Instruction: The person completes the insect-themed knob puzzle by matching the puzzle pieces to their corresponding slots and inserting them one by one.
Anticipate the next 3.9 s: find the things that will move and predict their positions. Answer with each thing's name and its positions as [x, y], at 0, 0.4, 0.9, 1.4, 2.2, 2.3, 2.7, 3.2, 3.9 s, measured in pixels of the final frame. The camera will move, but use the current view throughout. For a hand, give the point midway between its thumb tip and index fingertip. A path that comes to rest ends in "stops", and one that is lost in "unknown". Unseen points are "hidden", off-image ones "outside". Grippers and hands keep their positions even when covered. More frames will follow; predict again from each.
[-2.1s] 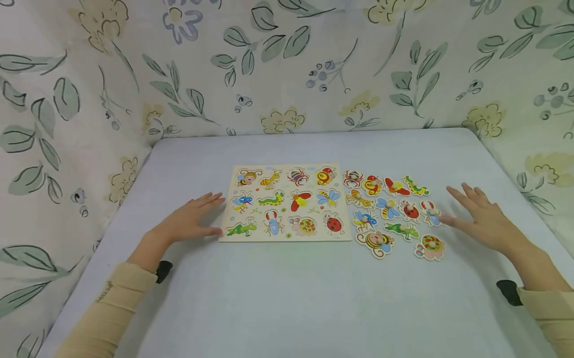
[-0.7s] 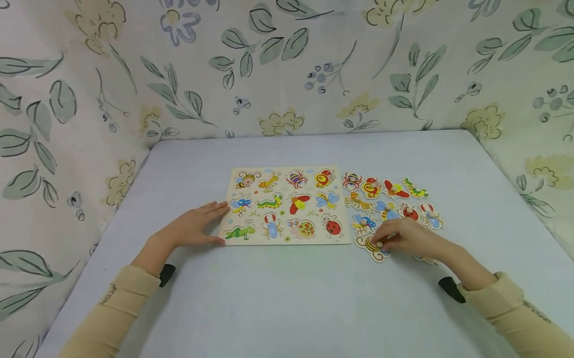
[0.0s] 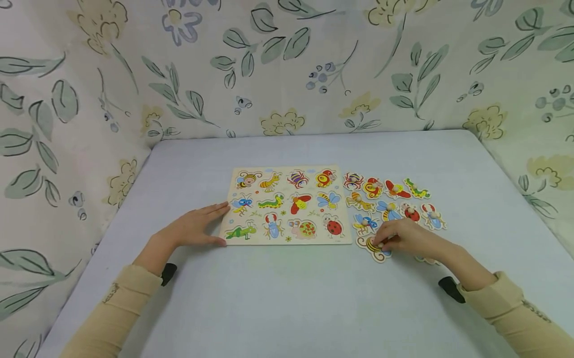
bee puzzle piece: [375, 247] [374, 245] [364, 231] [348, 221] [321, 206] [318, 205] [309, 201] [297, 191] [269, 190]
right hand: [378, 251] [377, 249] [367, 237] [350, 225] [320, 210] [317, 209] [307, 205] [293, 191] [267, 188]

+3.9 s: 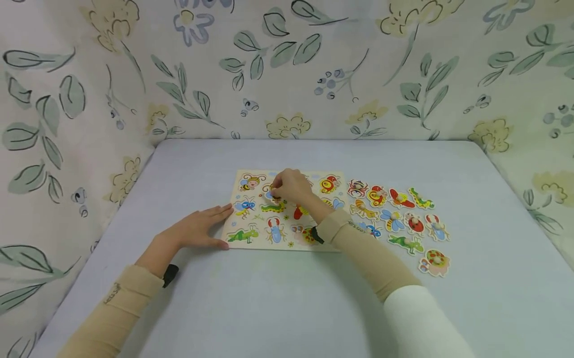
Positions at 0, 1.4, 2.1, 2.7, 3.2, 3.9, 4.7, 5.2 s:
bee puzzle piece: [273, 194] [247, 180] stops
right hand: [270, 192] [248, 182] [246, 182] [245, 182] [250, 179] [262, 173] [293, 180] [308, 190]

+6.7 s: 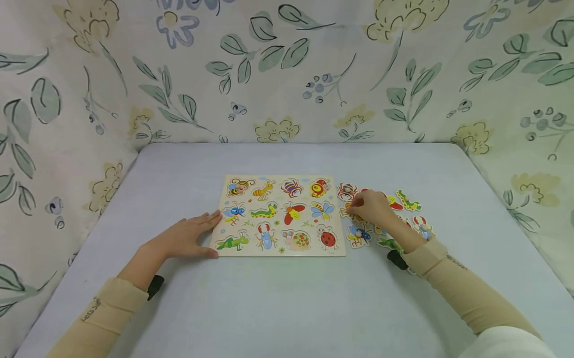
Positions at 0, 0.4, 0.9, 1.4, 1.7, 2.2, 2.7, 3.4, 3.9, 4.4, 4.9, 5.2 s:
orange ant puzzle piece: [352, 213] [351, 213] [351, 211] [349, 211] [348, 211] [342, 208] [332, 208] [322, 207] [317, 206] [311, 205] [300, 203] [295, 202]
right hand: [350, 211] [350, 211] [351, 210] [350, 209] [349, 209] [341, 207] [333, 205] [322, 205] [317, 204] [312, 202] [300, 202] [296, 201]

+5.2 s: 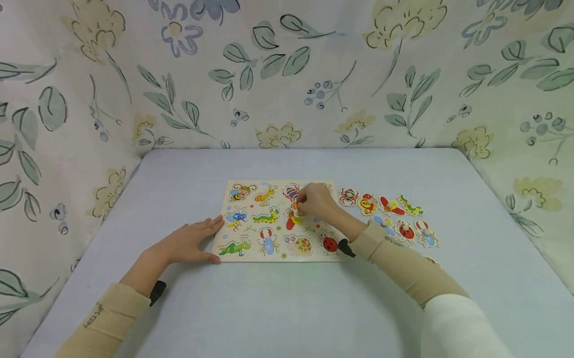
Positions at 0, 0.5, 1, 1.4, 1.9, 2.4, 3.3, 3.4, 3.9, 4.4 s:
orange ant puzzle piece: [297, 207] [291, 207] [285, 207] [279, 206] [273, 204] [271, 203] [265, 198] stops
right hand: [298, 206] [292, 206] [285, 206] [279, 205] [274, 205] [271, 204] [269, 197] [270, 196] [268, 194] [263, 196]

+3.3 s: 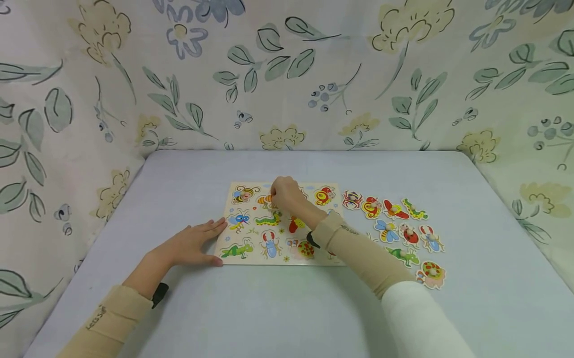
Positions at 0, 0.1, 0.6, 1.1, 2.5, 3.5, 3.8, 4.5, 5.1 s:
right hand: [272, 199] [274, 198] [271, 197] [266, 198] [263, 198] [276, 197] [285, 195] [319, 195] [347, 192]

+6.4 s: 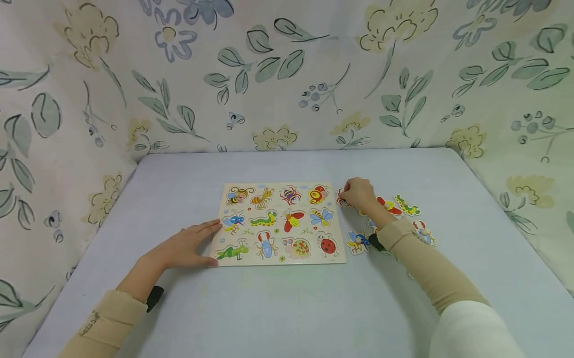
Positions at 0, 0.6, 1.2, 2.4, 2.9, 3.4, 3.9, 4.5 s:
striped spider puzzle piece: [344, 197] [344, 196] [339, 194] [319, 195] [309, 195] [301, 195] [294, 195] [289, 195]
right hand: [344, 195] [344, 194] [339, 192] [320, 192] [310, 193] [302, 193] [296, 193] [289, 192]

